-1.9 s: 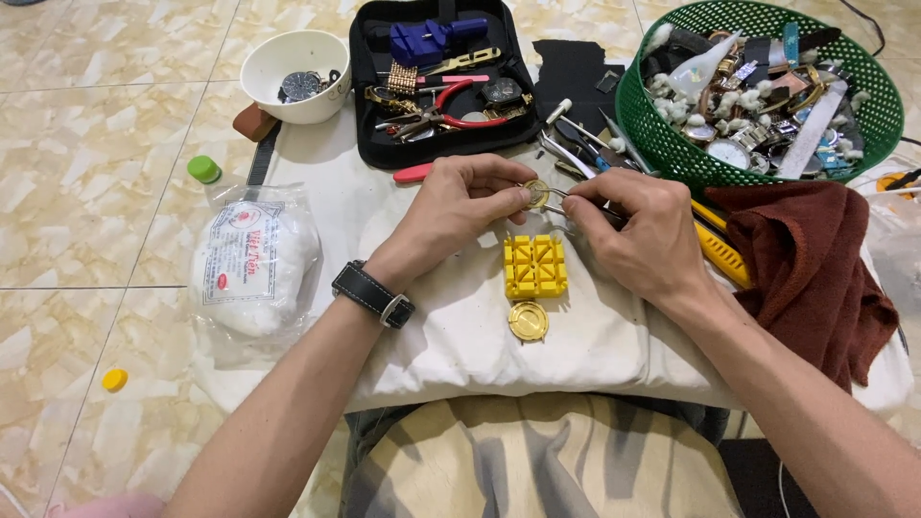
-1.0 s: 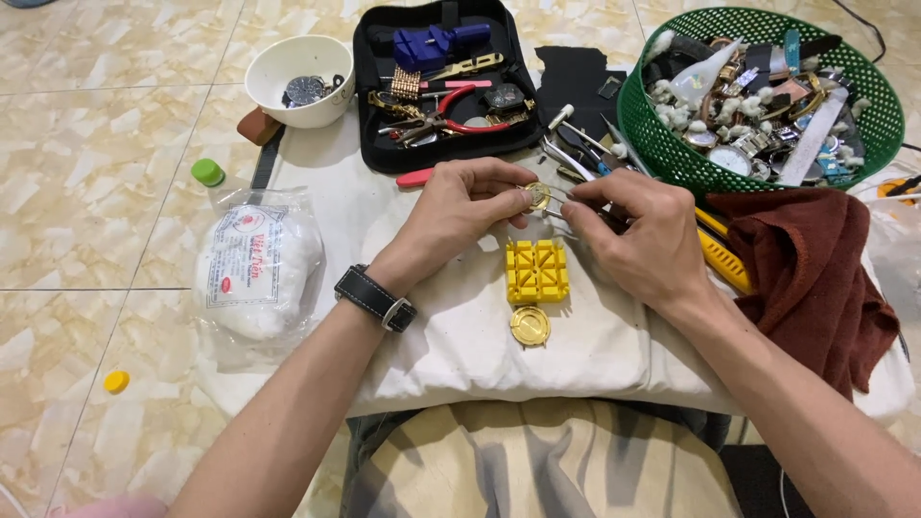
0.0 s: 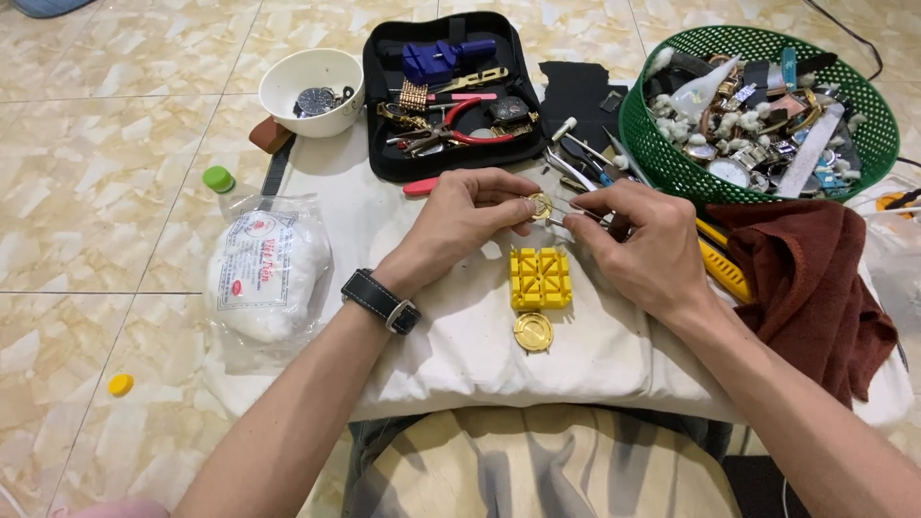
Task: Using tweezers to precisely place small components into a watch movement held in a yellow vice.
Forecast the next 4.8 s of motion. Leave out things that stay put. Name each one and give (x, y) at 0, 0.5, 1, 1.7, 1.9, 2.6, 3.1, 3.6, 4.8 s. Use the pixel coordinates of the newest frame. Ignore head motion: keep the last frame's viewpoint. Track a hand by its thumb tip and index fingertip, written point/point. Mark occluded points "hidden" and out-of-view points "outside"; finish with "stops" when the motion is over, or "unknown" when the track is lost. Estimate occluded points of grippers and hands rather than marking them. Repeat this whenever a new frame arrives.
right hand: (573, 213)/(572, 198) (575, 210)/(574, 195) (577, 209)/(576, 193) (577, 211)/(576, 194) (579, 209)/(578, 193) (571, 213)/(564, 190) (577, 203)/(575, 182) (587, 198)/(577, 181) (590, 203)/(576, 188)

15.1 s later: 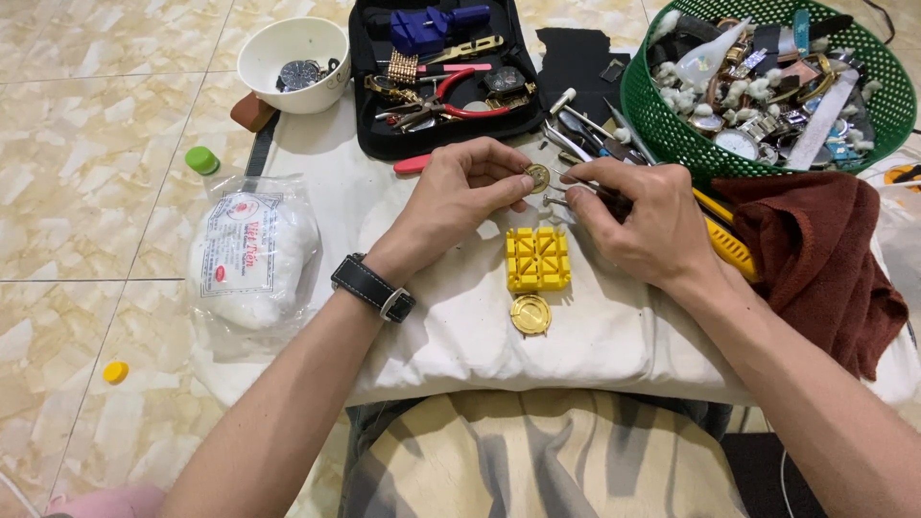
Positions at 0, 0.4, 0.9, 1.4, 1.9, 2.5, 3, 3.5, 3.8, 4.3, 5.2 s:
right hand: (574, 188)/(561, 174) (574, 187)/(564, 172) (578, 186)/(563, 169) (581, 172)/(569, 168) (576, 173)/(565, 172) (582, 176)/(574, 175) (585, 172)/(577, 170) (575, 176)/(572, 175) stops

